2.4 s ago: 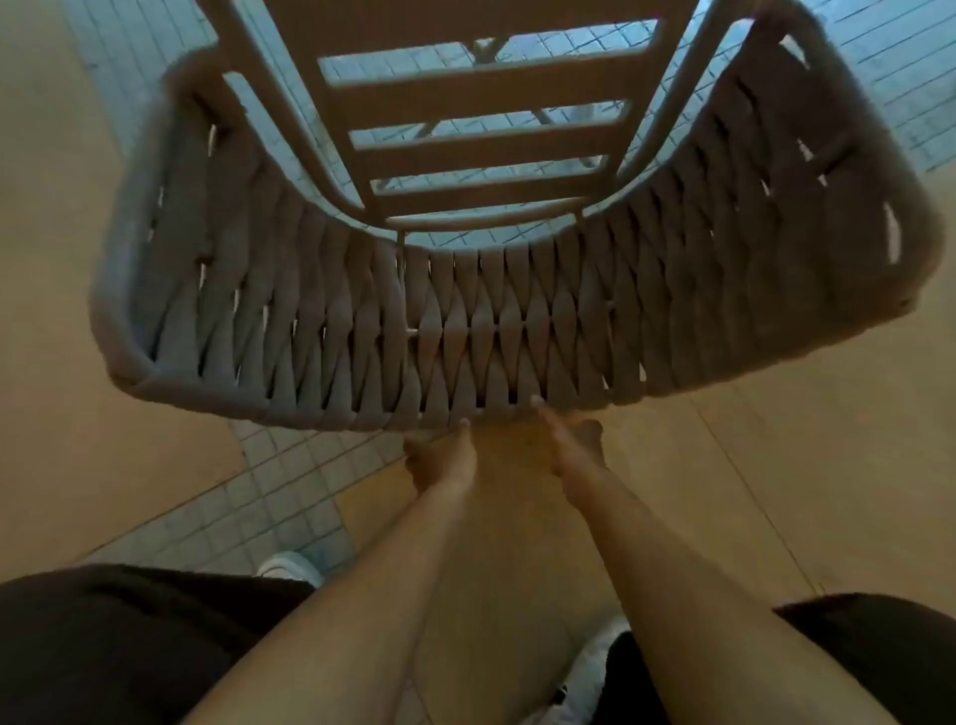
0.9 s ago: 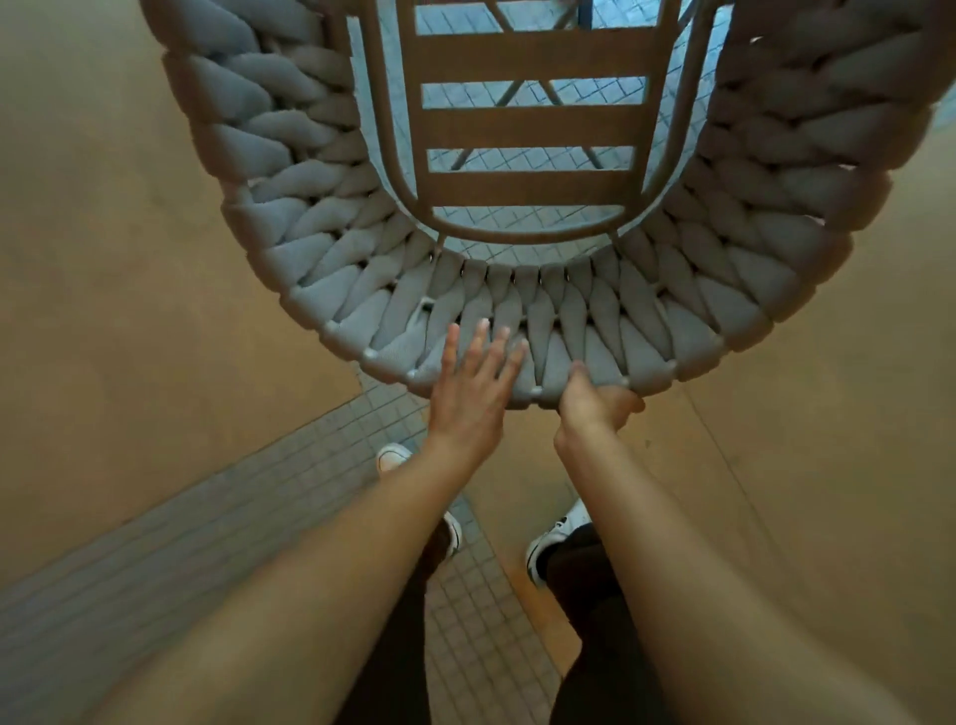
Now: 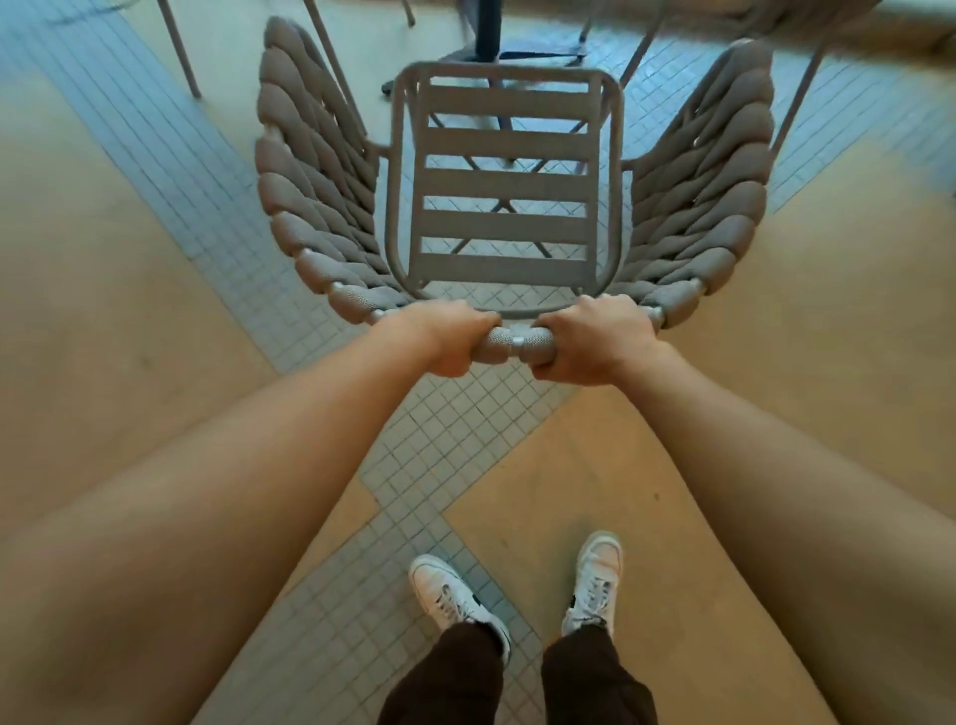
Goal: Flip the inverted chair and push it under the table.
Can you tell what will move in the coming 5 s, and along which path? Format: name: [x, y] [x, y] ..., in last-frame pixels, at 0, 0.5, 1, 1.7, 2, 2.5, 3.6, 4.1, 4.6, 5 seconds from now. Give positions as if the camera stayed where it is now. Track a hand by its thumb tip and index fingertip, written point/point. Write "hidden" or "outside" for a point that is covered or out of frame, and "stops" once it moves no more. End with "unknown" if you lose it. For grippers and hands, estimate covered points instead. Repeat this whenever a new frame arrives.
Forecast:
woven chair with slatted seat: [505, 217] [496, 166] [485, 112] [461, 42] [458, 27] [461, 14] [459, 37] [451, 24] stops
left hand: [463, 348]/[495, 334] [485, 274]/[473, 247] [460, 200]/[449, 181] [418, 101]/[418, 86] [416, 82]/[416, 68] [413, 1]/outside [369, 44]/[321, 39] [376, 22]/[328, 19] [515, 20]/outside outside
right hand: [528, 362]/[538, 341] [511, 271]/[527, 254] [485, 204]/[503, 194] [440, 106]/[462, 103] [436, 88]/[457, 87] [453, 16]/outside [479, 52]/[520, 85] [445, 47]/[506, 84] [563, 49]/[630, 57] [781, 20]/[825, 30]

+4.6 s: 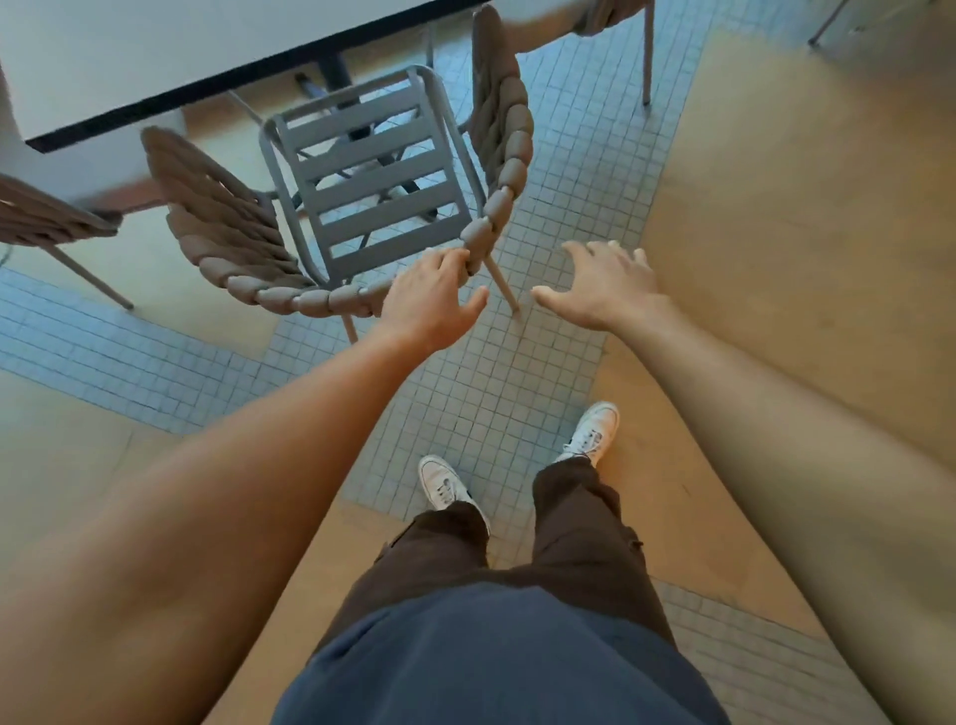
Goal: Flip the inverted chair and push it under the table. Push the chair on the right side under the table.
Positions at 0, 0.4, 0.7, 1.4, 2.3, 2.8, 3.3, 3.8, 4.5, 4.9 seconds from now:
woven chair with grey cushion: [575, 15] [575, 15] [575, 15] [575, 15] [575, 15] [575, 15] [575, 15] outside outside outside
left hand: [488, 284]/[466, 251] [626, 176]/[584, 153] [701, 105]/[651, 82] outside outside outside outside outside outside outside
right hand: [530, 285]/[567, 243] [673, 200]/[697, 162] [749, 131]/[765, 91] outside outside outside outside outside outside outside

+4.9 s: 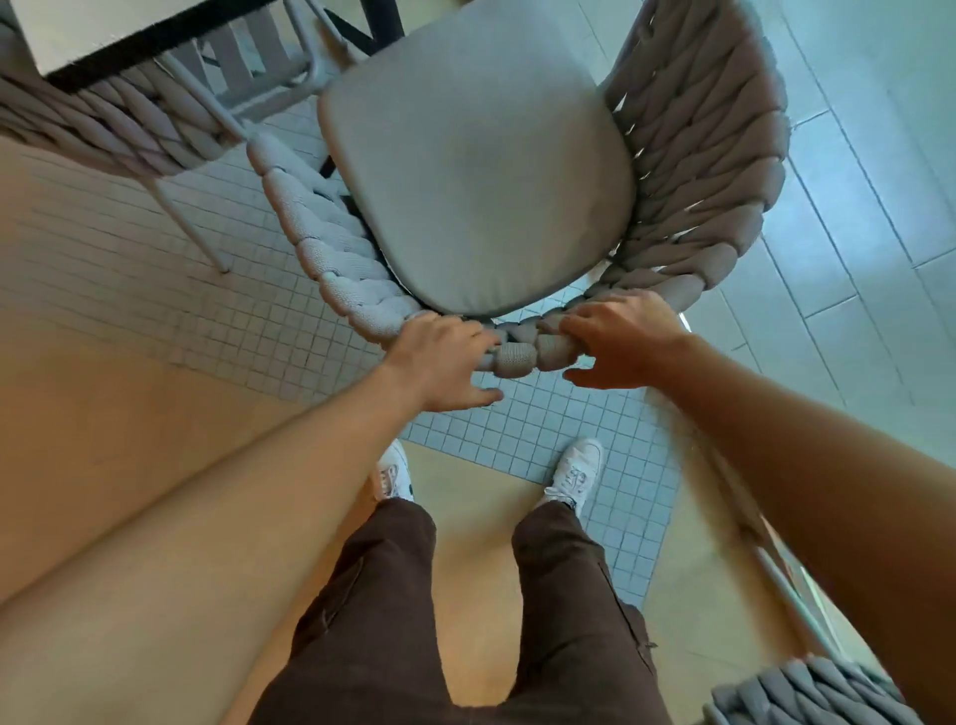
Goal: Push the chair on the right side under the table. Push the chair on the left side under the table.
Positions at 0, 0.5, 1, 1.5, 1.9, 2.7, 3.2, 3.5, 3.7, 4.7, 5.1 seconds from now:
woven chair with grey cushion: [508, 187] [513, 192] [510, 185] [517, 196] [509, 186] [510, 192] [497, 185] [497, 184] [499, 187] [395, 209] [395, 209]
left hand: [507, 388]/[500, 329] [554, 365]/[523, 342] [540, 349]/[511, 326] [545, 363]/[514, 341] [531, 359]/[499, 337] [552, 316]/[509, 328] [534, 310]/[491, 321] [529, 303]/[488, 320] [536, 318]/[493, 341] [41, 479]/[30, 459] outside
right hand: [554, 371]/[558, 329] [599, 338]/[604, 309] [582, 331]/[593, 300] [594, 344]/[605, 315] [576, 338]/[600, 312] [617, 269]/[620, 279] [605, 279]/[613, 268] [603, 268]/[612, 270] [598, 287]/[610, 297] [86, 473]/[130, 379] outside

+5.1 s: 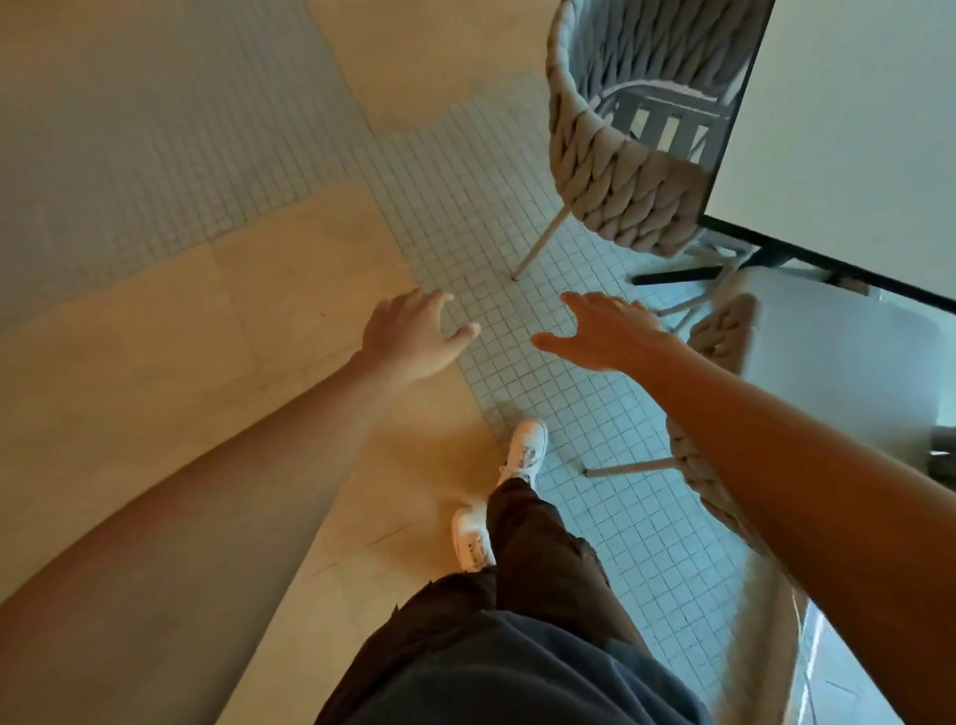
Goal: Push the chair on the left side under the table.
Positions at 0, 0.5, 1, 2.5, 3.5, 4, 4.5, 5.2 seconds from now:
left hand: [478, 323]/[447, 294] [459, 152]/[430, 141] [438, 41]/[418, 38] outside outside outside outside outside
right hand: [533, 336]/[565, 289] [508, 168]/[535, 144] [486, 57]/[519, 47] outside outside outside outside outside

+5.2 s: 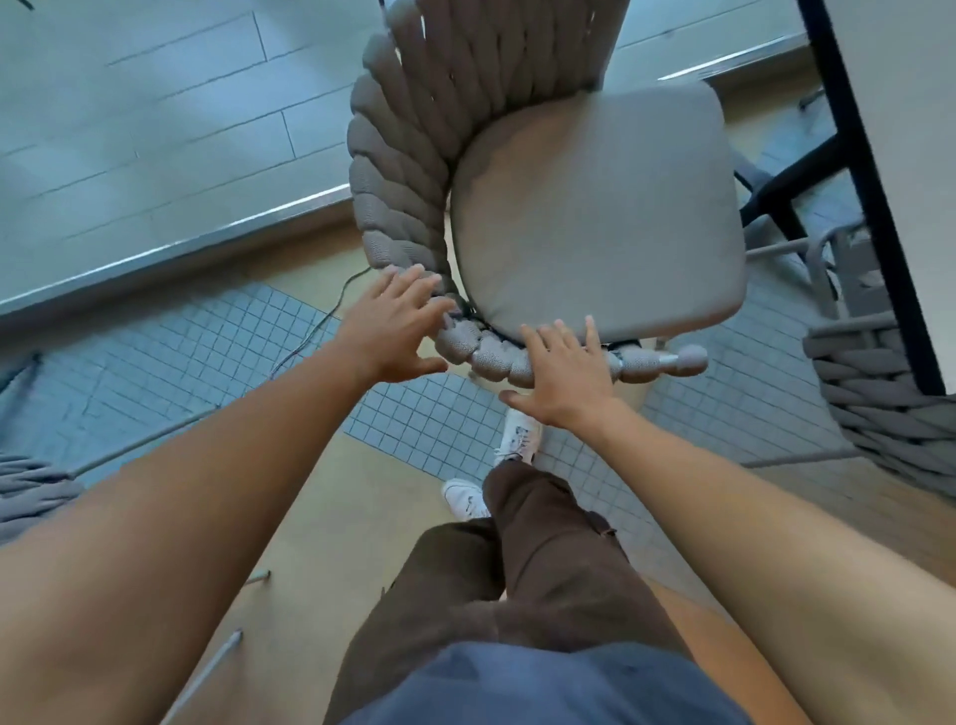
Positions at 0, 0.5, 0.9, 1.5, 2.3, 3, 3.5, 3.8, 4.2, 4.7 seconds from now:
woven chair with grey cushion: [553, 209] [554, 215] [560, 214] [563, 215] [588, 200] [617, 190] stops
left hand: [448, 364]/[450, 298] [427, 353]/[465, 317] [411, 325]/[443, 321] [417, 339]/[458, 311] [445, 210]/[437, 139] [475, 192]/[461, 177] [485, 181]/[464, 99] [452, 227]/[481, 182] [451, 238]/[460, 189] [461, 233]/[469, 183]
right hand: [500, 393]/[527, 326] [501, 383]/[521, 355] [491, 391]/[518, 345] [499, 341]/[560, 387] [485, 269]/[513, 326] [500, 242]/[523, 283] [517, 264]/[569, 335] [484, 277]/[525, 277] [482, 287]/[521, 303] [493, 282]/[530, 297]

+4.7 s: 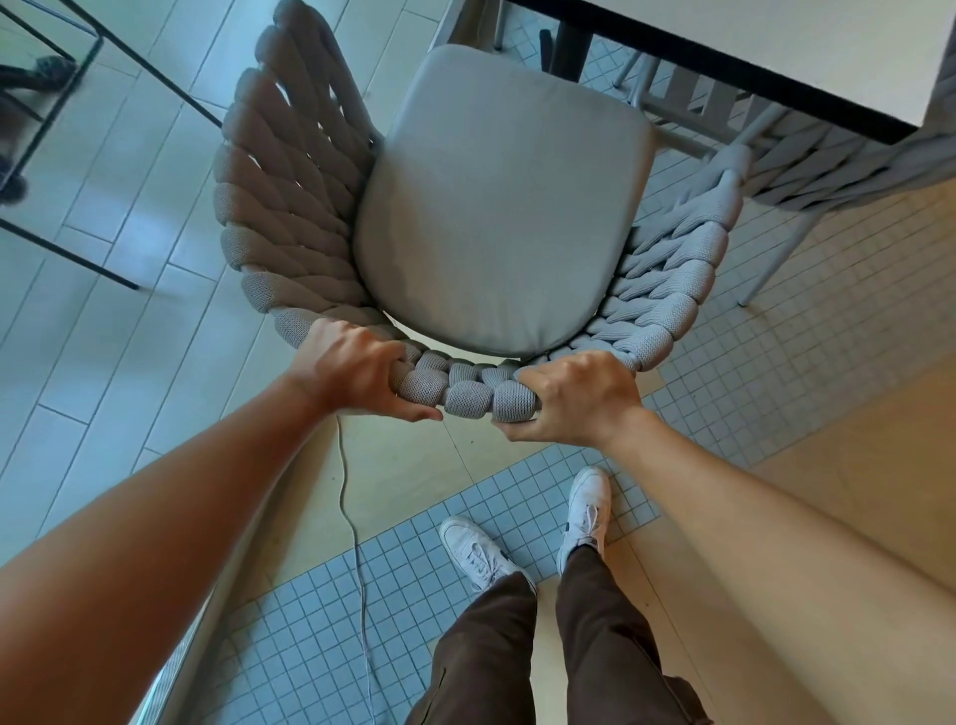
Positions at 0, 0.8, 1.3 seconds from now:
woven chair with grey cushion: [485, 236] [485, 240] [487, 270]
left hand: [440, 411]/[390, 361] [426, 403]/[411, 366] [490, 418]/[464, 369]
right hand: [503, 414]/[543, 390] [492, 420]/[526, 379] [523, 456]/[541, 399]

